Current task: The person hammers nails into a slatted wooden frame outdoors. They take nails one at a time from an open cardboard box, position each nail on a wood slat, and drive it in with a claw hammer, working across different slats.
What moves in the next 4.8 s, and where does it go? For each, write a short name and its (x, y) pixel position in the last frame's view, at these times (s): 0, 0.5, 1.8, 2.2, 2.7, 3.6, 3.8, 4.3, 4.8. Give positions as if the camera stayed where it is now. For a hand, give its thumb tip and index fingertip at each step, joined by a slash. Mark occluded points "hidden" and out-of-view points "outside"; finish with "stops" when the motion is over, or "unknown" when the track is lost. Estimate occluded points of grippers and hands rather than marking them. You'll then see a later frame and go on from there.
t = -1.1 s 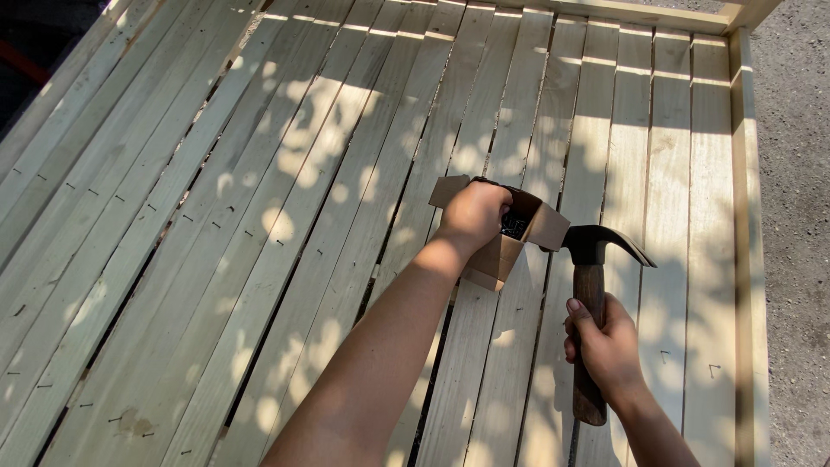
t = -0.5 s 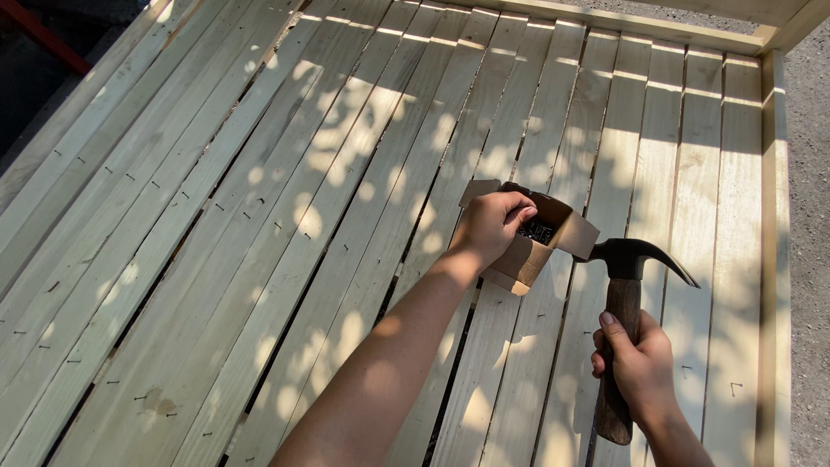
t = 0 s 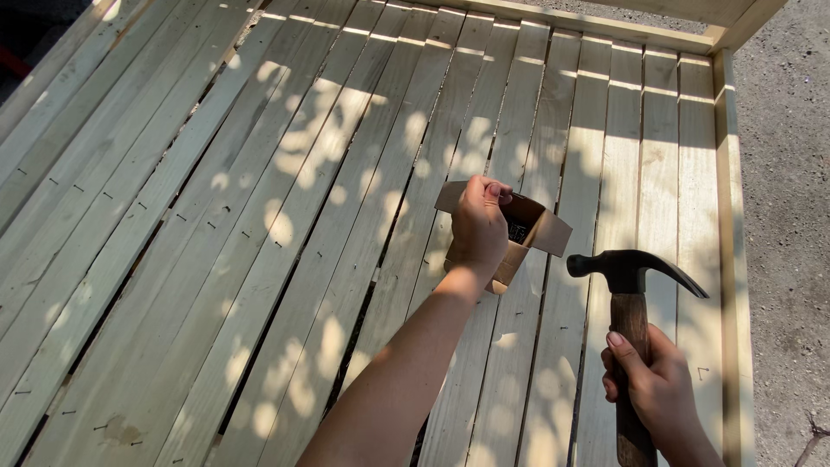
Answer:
claw hammer with wooden handle: (629, 327) (611, 326) (367, 179) (372, 178) (372, 178) (372, 178) (372, 178) (372, 178) (413, 185)
open cardboard box of nails: (508, 233) (506, 235) (309, 129) stops
left hand: (497, 183)/(502, 193) (475, 211)/(454, 226) (205, 171)/(194, 168) (223, 177)/(206, 160) (210, 162)/(197, 152) (211, 163)/(201, 147) (212, 164)/(202, 147) (230, 171)/(196, 147) (229, 171)/(198, 148)
right hand: (611, 334)/(614, 348) (597, 337)/(596, 342) (340, 192)/(332, 166) (242, 192)/(238, 163) (248, 185)/(239, 166) (257, 192)/(250, 173) (258, 194)/(251, 175) (283, 142)/(268, 130) (402, 163)/(422, 167)

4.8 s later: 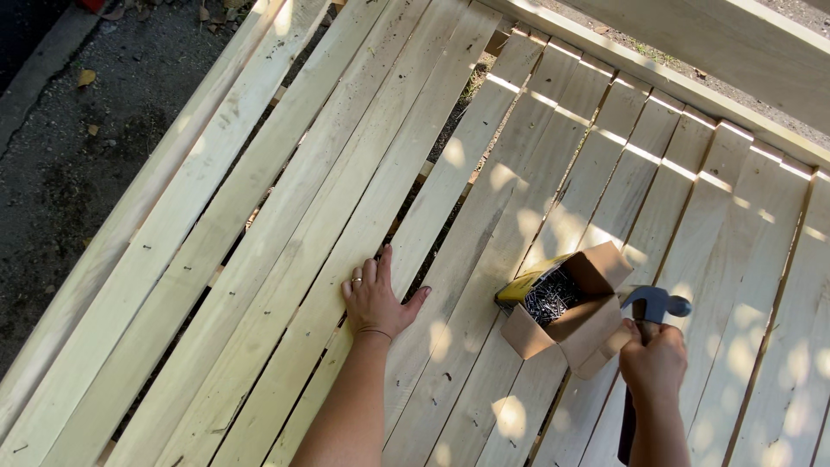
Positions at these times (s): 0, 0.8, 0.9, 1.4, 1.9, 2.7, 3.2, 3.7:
claw hammer with wooden handle: (642, 361) (637, 177) (519, 151) (431, 139) stops
left hand: (426, 291)/(384, 246) (421, 288)/(389, 249) (408, 282)/(387, 251) (403, 294)/(396, 280) (315, 179)/(307, 162) (320, 176)/(326, 147) (321, 180)/(328, 155) (321, 181)/(327, 156)
right hand: (630, 326)/(652, 336) (633, 148)/(639, 152) (520, 116)/(530, 123) (372, 169)/(369, 154) (372, 179)/(377, 170) (375, 190)/(379, 177) (380, 199)/(383, 185) (378, 200)/(381, 185)

